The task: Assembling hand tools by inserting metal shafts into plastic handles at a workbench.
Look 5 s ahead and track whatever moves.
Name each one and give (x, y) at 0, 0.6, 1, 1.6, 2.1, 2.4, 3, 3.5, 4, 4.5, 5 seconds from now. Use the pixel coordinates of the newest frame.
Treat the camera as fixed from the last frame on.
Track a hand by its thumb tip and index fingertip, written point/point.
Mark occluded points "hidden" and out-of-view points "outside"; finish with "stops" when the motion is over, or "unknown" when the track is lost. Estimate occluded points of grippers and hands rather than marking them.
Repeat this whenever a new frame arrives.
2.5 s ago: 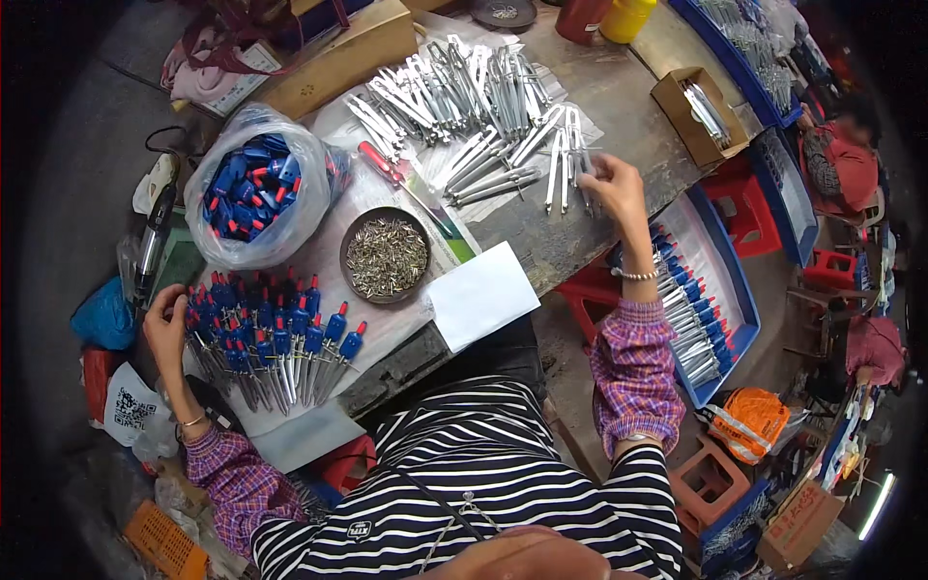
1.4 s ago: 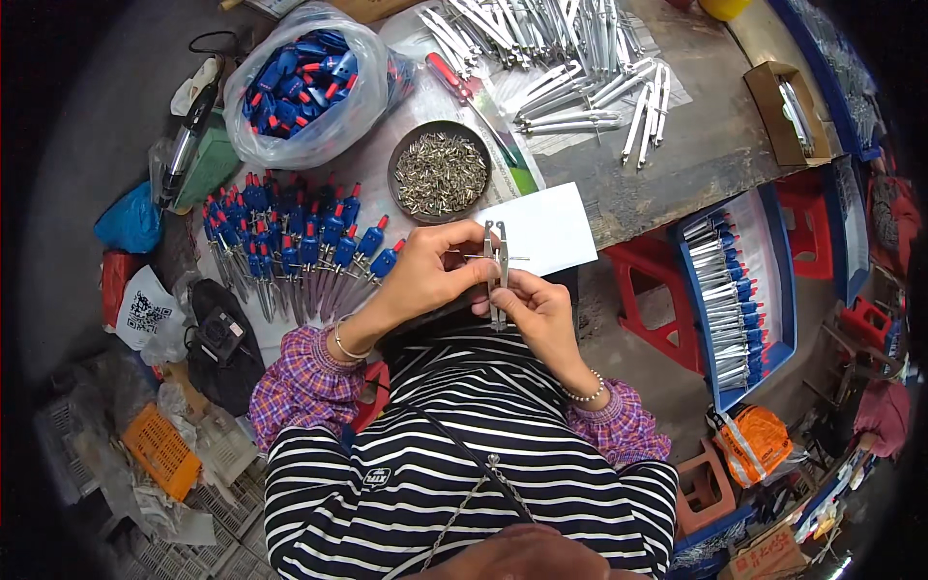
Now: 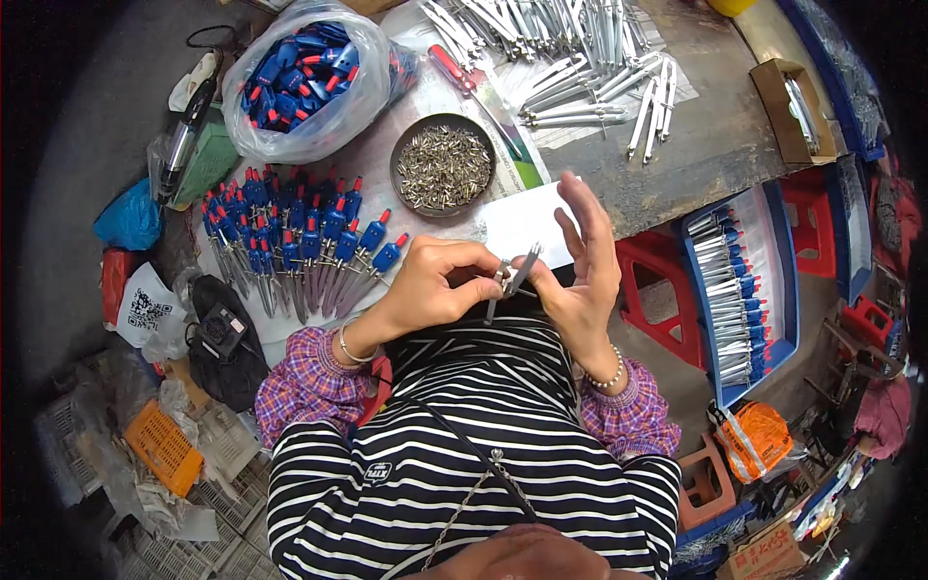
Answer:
silver metal compass legs: (510, 278) (500, 275) (503, 275) (496, 277) stops
left hand: (497, 290)/(500, 276) (488, 272)/(490, 257) (494, 270)/(494, 261) (498, 279)/(499, 267) (495, 272)/(499, 266) (499, 268)/(500, 263) (493, 268)/(493, 261) (490, 270)/(486, 264) (491, 256)/(484, 269) (491, 271)/(484, 264) (491, 271)/(490, 260)
right hand: (525, 257)/(575, 187) (496, 299)/(490, 281) (493, 305)/(483, 288) (494, 308)/(485, 299) (497, 301)/(489, 297) (495, 306)/(487, 300) (493, 305)/(485, 303) (491, 306)/(483, 304) (492, 309)/(478, 300) (495, 306)/(484, 295) (496, 303)/(484, 290)

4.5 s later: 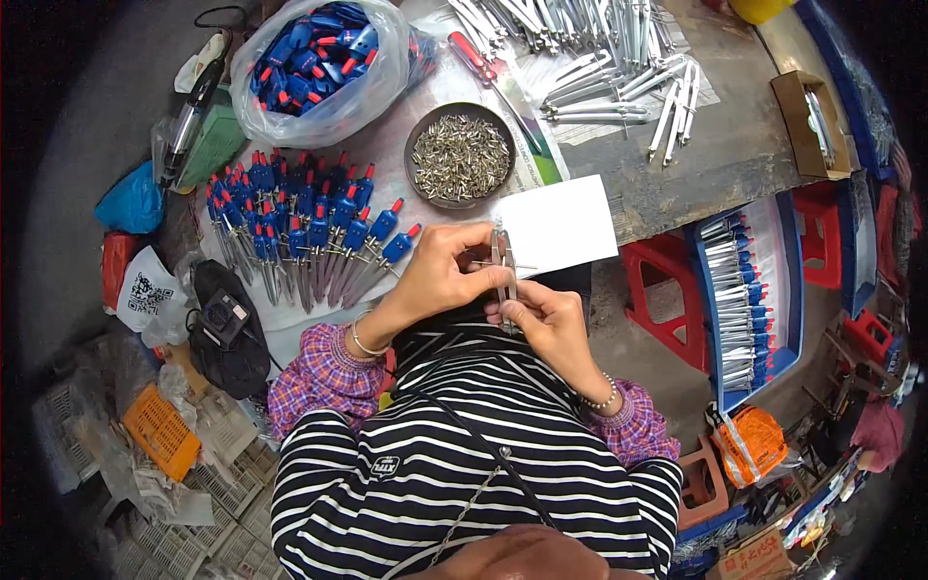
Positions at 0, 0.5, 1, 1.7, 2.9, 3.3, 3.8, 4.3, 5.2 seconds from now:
left hand: (506, 266)/(498, 258) (505, 267)/(504, 254) (509, 268)/(502, 266) (503, 253)/(503, 254) (502, 266)/(499, 269) (501, 264)/(495, 262) (498, 278)/(491, 274) (495, 280)/(487, 276) (493, 255)/(496, 241)

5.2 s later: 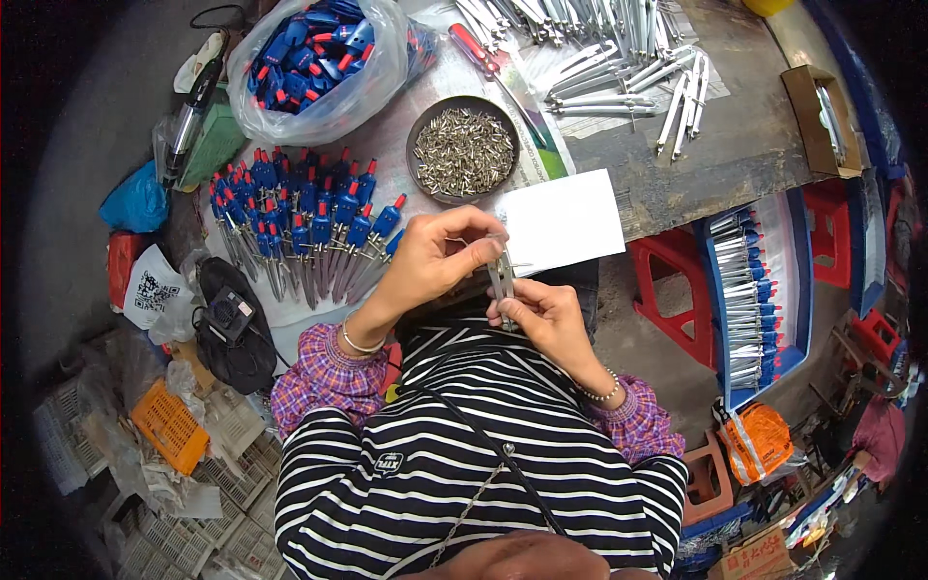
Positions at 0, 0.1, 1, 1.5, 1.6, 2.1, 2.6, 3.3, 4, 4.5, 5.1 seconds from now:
silver metal compass legs: (502, 280) (500, 281) (607, 245) (636, 234) (631, 235) (618, 242) (640, 249) (602, 261) (540, 273) (562, 259) (564, 260)
red-handled screwdriver: (494, 74) (494, 74) (494, 74) (487, 74) (492, 62) (623, 184) (507, 95) (485, 77) stops
blue plastic handle with red tip: hidden hidden hidden hidden hidden hidden hidden hidden (327, 56) (522, 262) (522, 252)
left hand: (497, 251)/(500, 237) (493, 253)/(499, 239) (533, 150)/(553, 133) (462, 67)/(492, 58) (477, 67)/(501, 51) (634, 211)/(651, 200) (475, 88)/(509, 84) (341, 51)/(347, 28) (300, 65)/(310, 49) (508, 251)/(521, 242) (516, 242)/(525, 230)
right hand: (503, 300)/(493, 294) (501, 305)/(491, 300) (602, 266)/(588, 262) (639, 256)/(645, 261) (631, 256)/(640, 261) (622, 264)/(628, 267) (641, 264)/(639, 266) (598, 277)/(588, 289) (536, 287)/(526, 302) (551, 273)/(537, 274) (561, 270)/(542, 285)

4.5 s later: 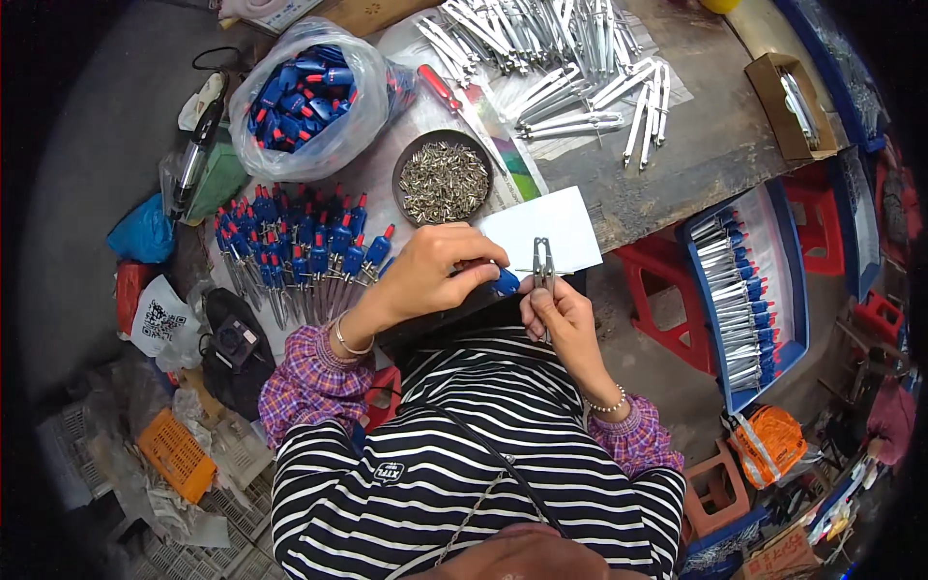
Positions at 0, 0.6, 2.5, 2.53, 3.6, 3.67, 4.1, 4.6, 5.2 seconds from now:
silver metal compass legs: (544, 275) (545, 276) (510, 320) (510, 320) (520, 329) (519, 326) (510, 321) stops
blue plastic handle with red tip: (503, 280) (502, 271) (490, 301) stops
left hand: (490, 271)/(501, 261) (496, 261)/(504, 250) (478, 318)/(496, 292) (480, 316)/(496, 291) stops
right hand: (534, 290)/(521, 292) (542, 285)/(525, 301) (506, 323)/(505, 347) (507, 322)/(505, 347) (507, 324)/(506, 347) (508, 321)/(503, 339) (503, 321)/(490, 327) stops

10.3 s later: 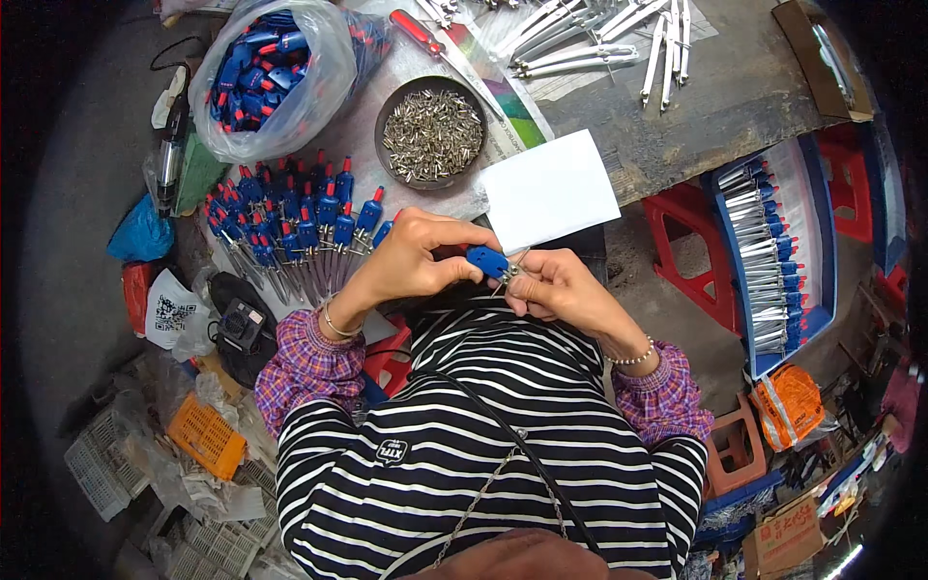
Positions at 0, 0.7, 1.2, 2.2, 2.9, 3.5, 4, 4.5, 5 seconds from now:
silver metal compass legs: (515, 274) (528, 262) (530, 260) (523, 257) (525, 262) (520, 266) (520, 268) (519, 270) (513, 278)
blue plastic handle with red tip: (487, 261) (502, 233) (504, 232) (503, 225) (506, 229) (502, 232) (498, 234) (491, 240) (487, 252)
small metal screw: hidden hidden hidden (425, 142) (490, 235) (492, 234) (492, 240) hidden hidden
left hand: (477, 274)/(493, 243) (413, 161)/(417, 125) (419, 151)/(423, 138) (407, 147)/(414, 138) (480, 234)/(485, 222) (481, 235)/(484, 223) (477, 237)/(484, 228) (479, 247)/(483, 206) (477, 262)/(486, 230)
right hand: (506, 282)/(492, 284) (519, 263)/(504, 262) (520, 262)/(502, 260) (516, 262)/(502, 250) (517, 267)/(504, 255) (514, 270)/(500, 255) (511, 275)/(499, 265) (512, 279)/(499, 251) (510, 291)/(496, 266)

